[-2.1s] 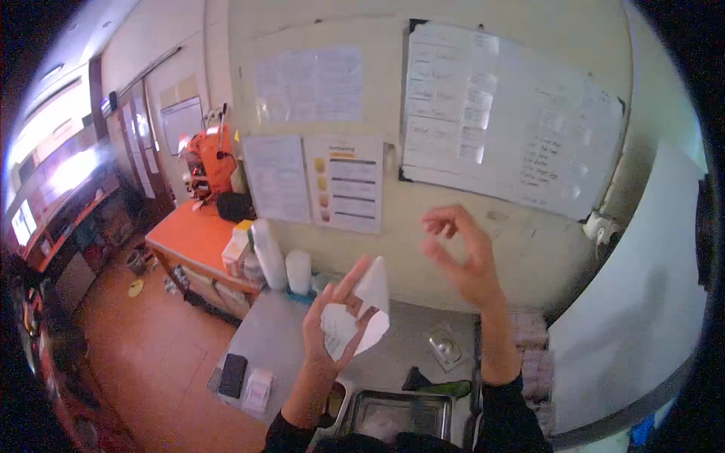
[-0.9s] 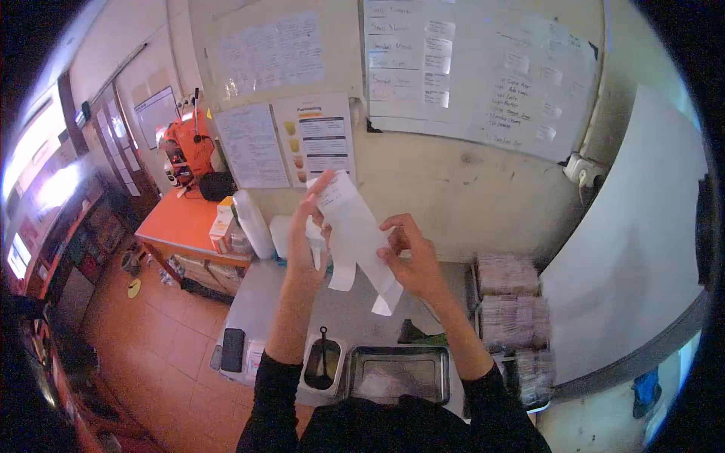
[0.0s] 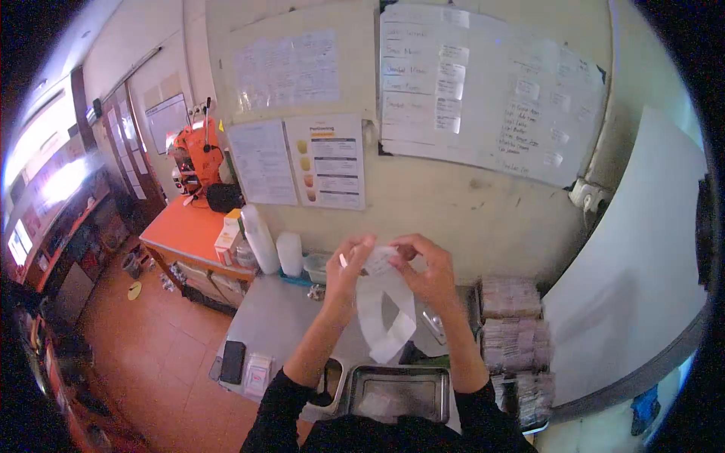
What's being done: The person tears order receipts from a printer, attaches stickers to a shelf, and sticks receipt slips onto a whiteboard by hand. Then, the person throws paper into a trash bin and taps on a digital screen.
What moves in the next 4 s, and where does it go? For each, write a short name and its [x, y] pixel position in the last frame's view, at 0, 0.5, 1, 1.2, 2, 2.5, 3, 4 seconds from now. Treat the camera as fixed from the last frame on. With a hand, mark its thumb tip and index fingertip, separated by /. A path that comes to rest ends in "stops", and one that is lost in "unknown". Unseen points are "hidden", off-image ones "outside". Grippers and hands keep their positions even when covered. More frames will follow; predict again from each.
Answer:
long white label strip: [385, 281] [383, 287] [367, 284] [367, 294] [350, 303] [359, 300] [380, 295] [382, 311]
white printed sticker: [382, 259] [377, 271] [482, 79] [458, 35] stops
left hand: [369, 245]/[371, 241] [373, 256]/[367, 247] [352, 264]/[347, 260] [350, 272]/[345, 270] [334, 283]/[328, 279] [346, 271]/[344, 264] [370, 289]/[364, 268] [375, 286]/[375, 275]
right hand: [392, 258]/[395, 244] [391, 268]/[387, 259] [463, 71]/[474, 67] [451, 32]/[465, 29] [457, 31]/[484, 25] [377, 282]/[384, 237] [400, 299]/[410, 266] [390, 296]/[387, 279]

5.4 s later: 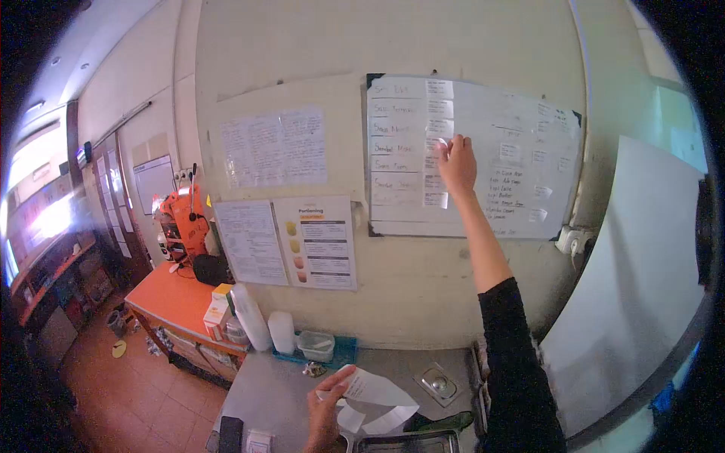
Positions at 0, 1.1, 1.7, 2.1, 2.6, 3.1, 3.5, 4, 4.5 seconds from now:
long white label strip: [377, 392] [379, 399] [369, 396] [364, 396] [362, 395] [361, 393] [363, 393] [365, 393] [378, 387]
white printed sticker: [439, 147] [437, 160] [436, 164] [439, 163] [436, 163] [437, 163] [437, 164] [439, 165] [463, 174]
left hand: [346, 386]/[350, 371] [345, 392]/[348, 377] [335, 390]/[338, 376] [329, 389]/[332, 374] [325, 389]/[329, 373] [325, 388]/[327, 372] [325, 387]/[328, 372] [323, 386]/[325, 371] [338, 380]/[340, 366]
right hand: [439, 146]/[452, 145] [437, 162]/[449, 167] [427, 176]/[454, 167] [438, 165]/[454, 170] [440, 172]/[453, 173] [447, 167]/[452, 167] [444, 172]/[452, 174] [431, 159]/[452, 160] [465, 172]/[457, 170]

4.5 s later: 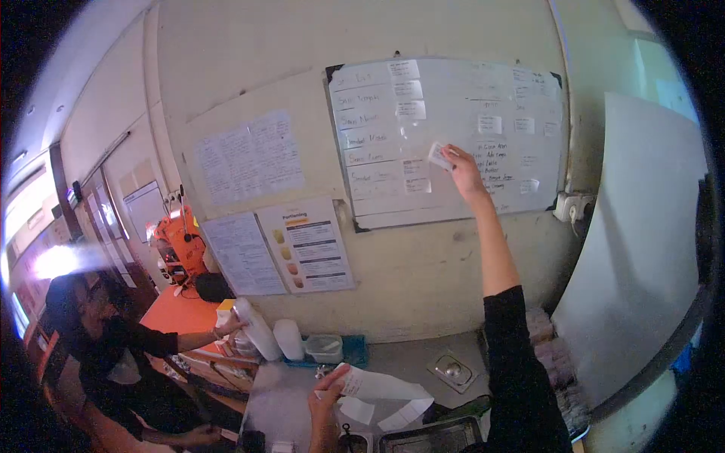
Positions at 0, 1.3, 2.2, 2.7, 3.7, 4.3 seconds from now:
white printed sticker: [442, 155] [417, 167] [416, 174] [420, 187] stops
right hand: [444, 152]/[436, 151] [417, 172]/[430, 161] [419, 175]/[425, 171] [421, 202]/[433, 196] [422, 188]/[436, 188] [420, 190]/[431, 184]

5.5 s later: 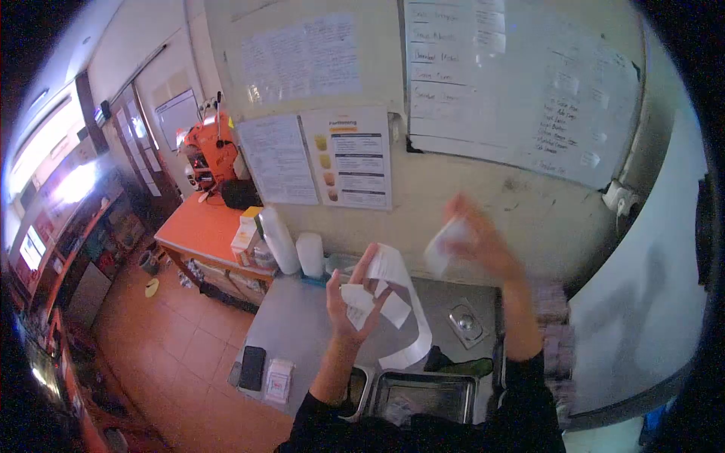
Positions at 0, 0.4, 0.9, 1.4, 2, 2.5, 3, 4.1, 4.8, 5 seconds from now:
long white label strip: [399, 281] [397, 278] [407, 320] [412, 333] [410, 347] [386, 327] [383, 327] [386, 307] [408, 346] [412, 349]
white printed sticker: hidden hidden hidden [412, 318] [415, 325] [477, 186] [484, 102] stops
white printed sticker: hidden hidden hidden hidden hidden hidden hidden [383, 308] [409, 330] [410, 332]
white printed sticker: [446, 245] [370, 337] hidden hidden hidden hidden hidden hidden hidden hidden
wad of white stickers: [357, 305] [366, 342] hidden hidden hidden hidden hidden hidden hidden hidden
left hand: [336, 272]/[375, 252] [336, 300]/[385, 264] [383, 316]/[393, 289] [410, 322]/[410, 305] [407, 320]/[407, 311] [372, 313]/[372, 303] [362, 311]/[363, 304] [397, 318]/[380, 291] [401, 318]/[401, 308] [404, 318]/[406, 310]
right hand: [444, 244]/[447, 219] [369, 342]/[393, 295] [434, 328]/[439, 302] [431, 328]/[433, 314] [425, 333]/[425, 325] [477, 184]/[490, 182] [485, 96]/[498, 97] [403, 299]/[407, 273] [417, 328]/[419, 317] [421, 326]/[423, 314]

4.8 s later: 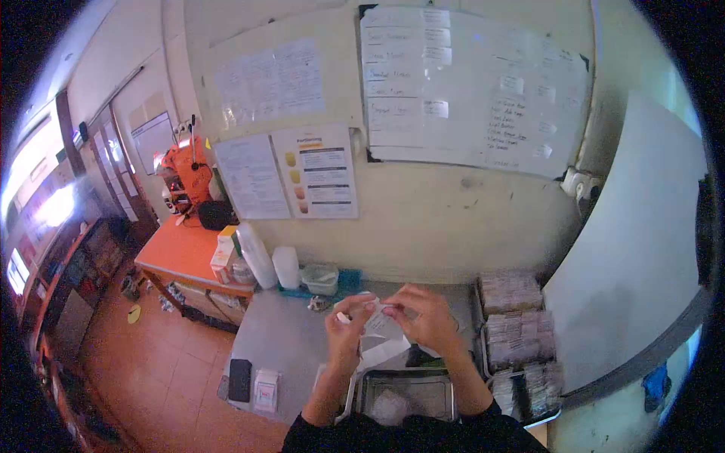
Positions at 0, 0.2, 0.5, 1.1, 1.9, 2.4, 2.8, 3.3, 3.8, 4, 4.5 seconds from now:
long white label strip: [381, 331] [385, 334] [385, 328] [367, 309] [356, 320] [356, 320] [353, 326] [369, 296] [391, 316] [394, 319] [397, 320]
white printed sticker: [379, 316] [380, 318] [385, 316] [391, 281] [437, 71] stops
left hand: [372, 306]/[371, 298] [375, 306]/[375, 300] [377, 307]/[378, 302] [352, 313]/[351, 299] [336, 308]/[339, 304] [339, 312]/[338, 308] [334, 318]/[335, 313] [386, 305]/[367, 278] [380, 299]/[375, 285] [384, 302]/[386, 294] [388, 303]/[388, 290]
right hand: [387, 313]/[387, 302] [390, 312]/[391, 300] [392, 309]/[392, 299] [399, 268]/[403, 261] [435, 69]/[449, 67] [426, 69]/[456, 64] [430, 82]/[470, 73] [390, 296]/[384, 272] [408, 320]/[406, 293] [408, 318]/[403, 299] [410, 311]/[405, 301]

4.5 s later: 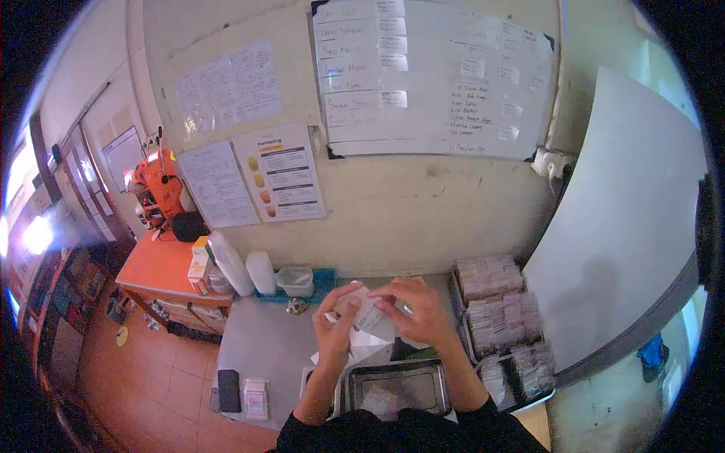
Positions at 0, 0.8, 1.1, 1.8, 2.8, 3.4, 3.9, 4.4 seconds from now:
long white label strip: [368, 317] [380, 316] [375, 329] [366, 327] [349, 318] [341, 320] [342, 313] [359, 277]
white printed sticker: [368, 315] [382, 309] [379, 322] [371, 308] [394, 117] stops
left hand: [357, 300]/[357, 287] [367, 302]/[356, 281] [376, 308]/[369, 288] [355, 297]/[353, 285] [330, 302]/[325, 297] [322, 302]/[318, 297] [330, 285]/[318, 263] [356, 309]/[348, 290]
right hand: [380, 307]/[374, 297] [394, 312]/[392, 292] [392, 322]/[384, 304] [374, 299]/[377, 294] [395, 114]/[406, 112] [393, 142]/[427, 131] [364, 338]/[371, 288] [346, 256]/[368, 220]

